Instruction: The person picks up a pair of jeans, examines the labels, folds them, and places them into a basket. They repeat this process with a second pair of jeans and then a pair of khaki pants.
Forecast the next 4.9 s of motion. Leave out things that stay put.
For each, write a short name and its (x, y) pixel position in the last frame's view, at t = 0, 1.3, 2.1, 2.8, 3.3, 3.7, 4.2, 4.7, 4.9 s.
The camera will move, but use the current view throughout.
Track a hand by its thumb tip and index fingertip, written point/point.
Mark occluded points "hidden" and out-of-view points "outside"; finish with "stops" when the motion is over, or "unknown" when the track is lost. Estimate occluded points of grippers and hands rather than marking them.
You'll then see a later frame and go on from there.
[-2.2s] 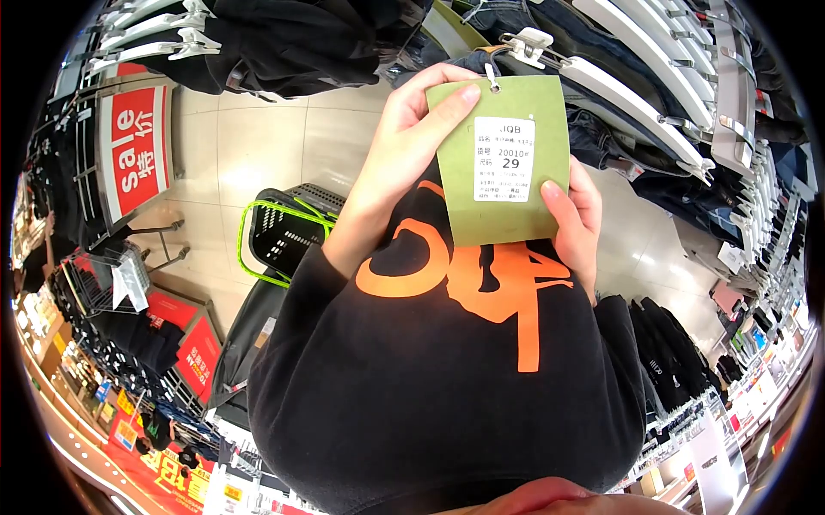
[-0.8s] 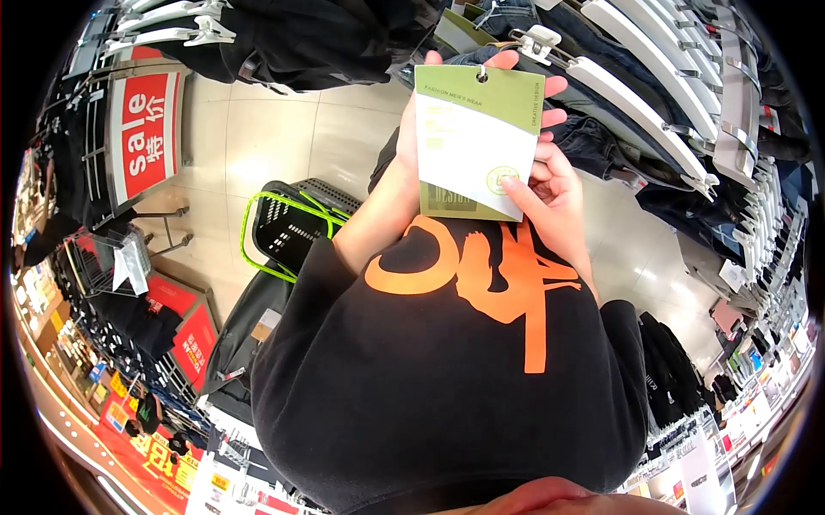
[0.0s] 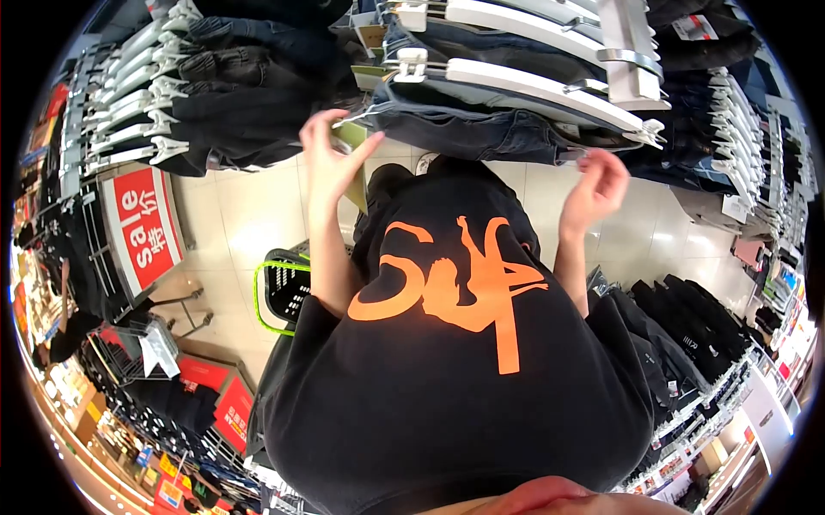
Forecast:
blue denim jeans: (464, 131) (488, 130) (524, 184) (539, 175) (524, 160) (576, 217) (591, 247) (585, 244) (585, 241)
left hand: (375, 140)/(344, 110) (350, 89)/(342, 69) (522, 225)/(543, 209) (564, 212)/(557, 210) (561, 189)/(548, 194) (574, 256)/(566, 251) (570, 291)/(565, 278) (554, 298)/(549, 281) (554, 298)/(549, 280)
right hand: (594, 157)/(598, 152) (614, 97)/(621, 80) (590, 195)/(584, 196) (576, 223)/(592, 214) (585, 218)/(578, 223) (614, 275)/(601, 267) (620, 295)/(610, 286) stops

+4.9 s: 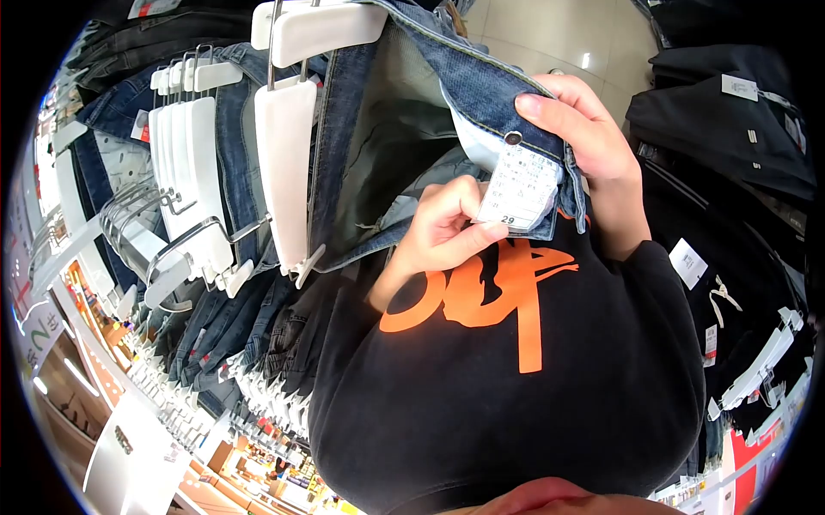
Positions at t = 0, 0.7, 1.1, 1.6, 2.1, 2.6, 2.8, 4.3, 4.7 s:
blue denim jeans: (441, 129) (393, 113) (368, 167) (390, 151) (428, 188) (444, 204) (439, 206) (370, 186) (375, 174)
left hand: (504, 226)/(471, 224) (457, 167)/(439, 169) (469, 172)/(470, 164) (474, 170)/(397, 150) (400, 220)/(404, 222) (482, 182)/(478, 181) (484, 184)/(478, 179) (422, 215)/(430, 210) (427, 215)/(433, 209)
right hand: (528, 102)/(491, 112) (487, 89)/(455, 87) (475, 127)/(444, 108) (456, 78)/(472, 62) (383, 174)/(356, 167) (477, 150)/(479, 178) (488, 162)/(495, 185) (458, 205)/(462, 207) (476, 188)/(473, 184)

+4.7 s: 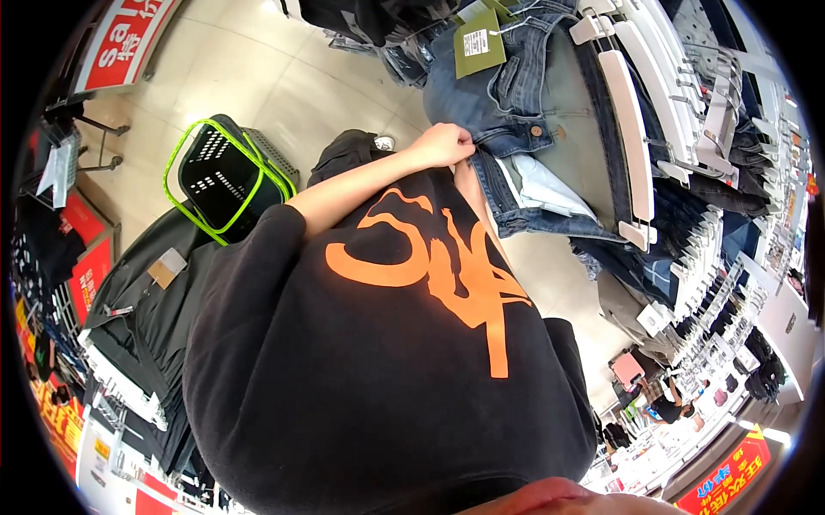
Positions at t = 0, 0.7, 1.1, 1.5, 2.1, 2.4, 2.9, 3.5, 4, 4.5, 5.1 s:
blue denim jeans: (516, 122) (509, 129) (576, 137) (570, 135) (511, 129) (529, 130) (543, 127) (490, 123) (439, 114) (456, 171) (493, 268)
white plastic clip hanger: (629, 129) (629, 129) (629, 129) (631, 143) (642, 151) (665, 148) (653, 98) (638, 92) (653, 130) (653, 130) hidden
left hand: (470, 150)/(465, 151) (476, 187)/(469, 181) (514, 75)/(503, 26) (539, 46)/(544, 41) (499, 60)/(498, 53) (509, 84)/(519, 80) (484, 56)/(491, 58) (458, 93)/(479, 87) (403, 67)/(423, 55) (357, 139)/(390, 123) (393, 231)/(413, 213)
right hand: (456, 186)/(459, 184) (452, 172)/(444, 178) (561, 199)/(561, 189) (574, 65)/(593, 67) (575, 74)/(585, 71) (608, 183)/(637, 181) (617, 185)/(632, 196) (608, 183)/(629, 182) (436, 173)/(481, 141) (534, 199)/(533, 186) (593, 264)/(593, 257)

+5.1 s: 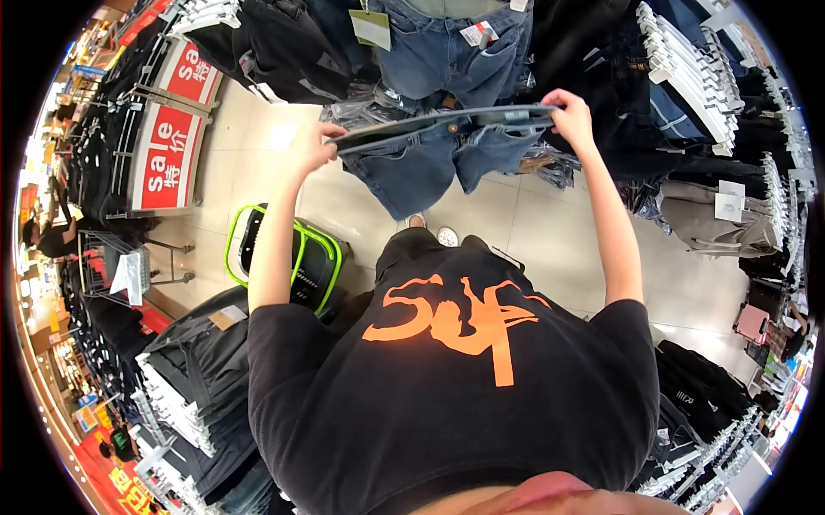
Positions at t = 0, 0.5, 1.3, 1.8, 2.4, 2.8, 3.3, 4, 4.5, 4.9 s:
blue denim jeans: (436, 148) (461, 267) (459, 217) (443, 237) (422, 219) (467, 241) (516, 259) (499, 287) (489, 248) (473, 237)
left hand: (331, 148)/(345, 135) (390, 315)/(398, 292) (432, 223)/(438, 193) (428, 235)/(435, 217) (396, 241)/(380, 209) (456, 235)/(472, 212) (496, 306)/(503, 309) (430, 300)/(440, 232) (439, 239)/(441, 231) (437, 232)/(439, 232)
right hand: (550, 108)/(544, 103) (556, 308)/(544, 294) (435, 208)/(422, 170) (446, 261)/(444, 218) (443, 234)/(426, 222) (474, 263)/(457, 251) (516, 212)/(486, 191) (464, 261)/(449, 261) (511, 240)/(496, 238) (536, 227)/(501, 229)

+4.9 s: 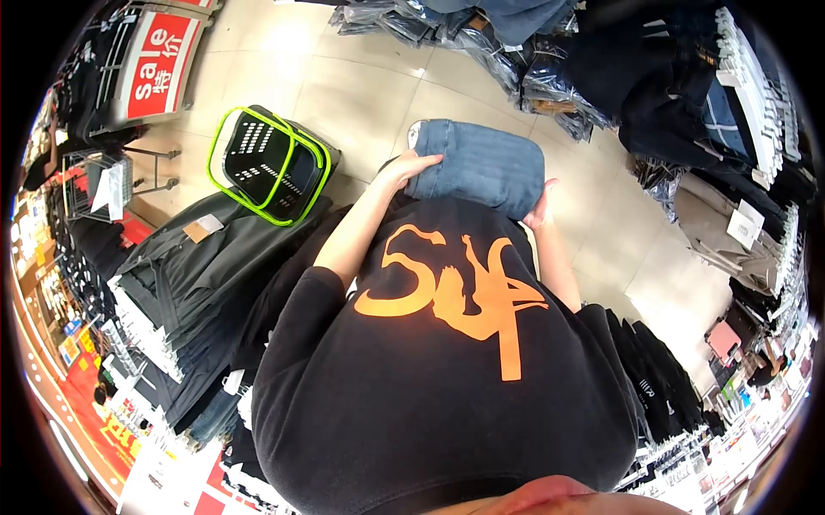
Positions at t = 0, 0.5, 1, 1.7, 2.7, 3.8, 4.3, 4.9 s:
blue denim jeans: (477, 167) (449, 168) (399, 117) (316, 149) (269, 150) (269, 150) (269, 150) hidden
left hand: (442, 157)/(444, 157) (404, 171)/(383, 171) (334, 138)/(338, 143) (245, 194)/(255, 193) (270, 202)/(273, 199) (282, 119)/(287, 119) (273, 18)/(272, 13) outside
right hand: (553, 176)/(514, 168) (453, 160)/(457, 170) (367, 112)/(377, 119) (246, 147)/(253, 139) (269, 80)/(270, 79) (396, 67)/(396, 66) outside outside

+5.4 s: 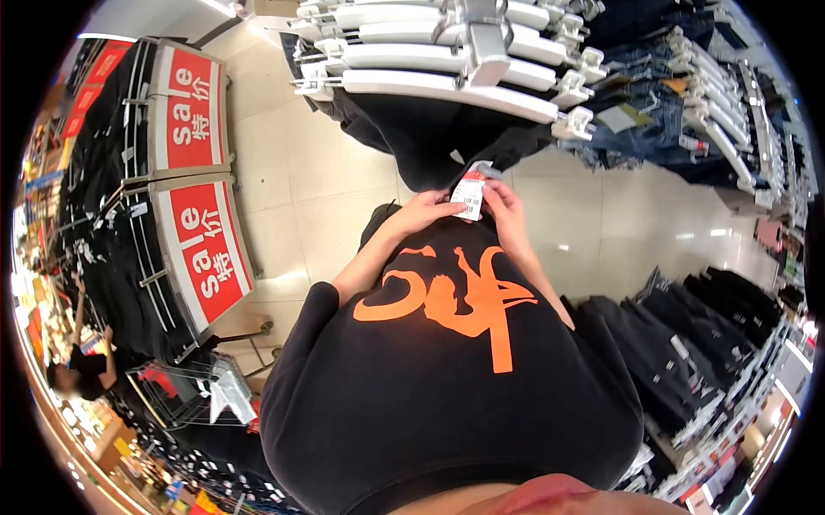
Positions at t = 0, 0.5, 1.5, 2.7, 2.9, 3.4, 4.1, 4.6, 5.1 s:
black pants on a white hanger: (445, 139) (435, 156) (395, 155) (403, 186) (411, 191) (438, 139) (521, 147) (525, 229) (570, 197)
left hand: (464, 205)/(468, 201) (444, 258)/(450, 246) (336, 207)/(371, 185) (398, 249)/(411, 229) (404, 250)/(418, 233) (413, 210)/(418, 194) (608, 171)/(586, 157) (553, 258)/(540, 257) (632, 231)/(620, 223)
right hand: (485, 188)/(478, 184) (484, 227)/(482, 219) (399, 284)/(386, 263) (410, 292)/(397, 316) (412, 298)/(404, 318) (458, 242)/(461, 239) (606, 244)/(604, 237) (621, 256)/(618, 242) (603, 241)/(630, 193)

